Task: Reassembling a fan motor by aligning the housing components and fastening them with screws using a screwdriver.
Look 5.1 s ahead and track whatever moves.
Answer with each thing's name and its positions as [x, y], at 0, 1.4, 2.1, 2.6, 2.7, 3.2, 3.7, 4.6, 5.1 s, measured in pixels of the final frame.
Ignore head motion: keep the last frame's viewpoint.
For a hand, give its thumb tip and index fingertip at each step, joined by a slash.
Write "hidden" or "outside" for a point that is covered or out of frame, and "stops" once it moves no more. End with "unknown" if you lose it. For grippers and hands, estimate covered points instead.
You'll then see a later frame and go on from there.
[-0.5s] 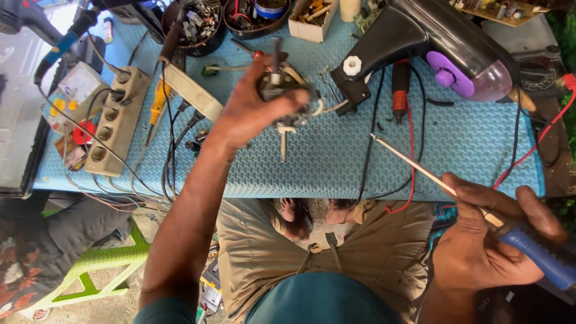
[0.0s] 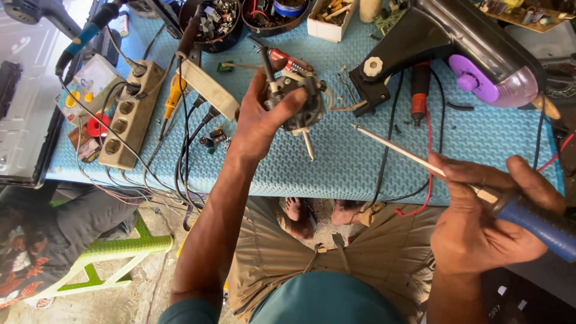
metal fan motor assembly: [295, 102] [291, 107] [286, 117] [281, 121] [281, 119] [285, 120] [284, 124] [286, 122] [292, 116]
long blue-handled screwdriver: [509, 207] [447, 179] [413, 170] [415, 166] [420, 165] [435, 183] [413, 163] [426, 158] [428, 154]
left hand: [298, 95]/[286, 63] [294, 108]/[280, 67] [289, 127]/[277, 85] [284, 131]/[269, 90] [284, 129]/[263, 86] [285, 132]/[227, 87] [303, 138]/[289, 112] [312, 133]/[291, 116] [327, 152]/[319, 145]
right hand: [458, 168]/[515, 164] [404, 152]/[439, 142] [378, 158]/[395, 144] [381, 155]/[398, 141] [384, 153]/[403, 139] [392, 161]/[417, 151] [376, 144]/[392, 147] [388, 148]/[406, 146] [390, 144]/[409, 142]

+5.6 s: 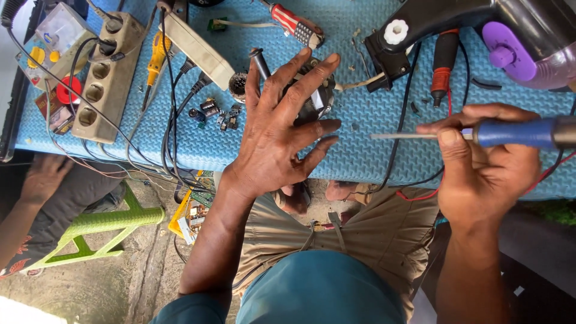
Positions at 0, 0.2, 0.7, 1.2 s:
long blue-handled screwdriver: [493, 133] [493, 106] [375, 115] [371, 113]
left hand: [339, 134]/[338, 130] [307, 133]/[338, 122] [300, 137]/[320, 129] [322, 120]/[316, 106]
right hand: [447, 126]/[474, 114] [455, 120]/[459, 98] [358, 137]/[374, 129] [351, 130]/[367, 128]

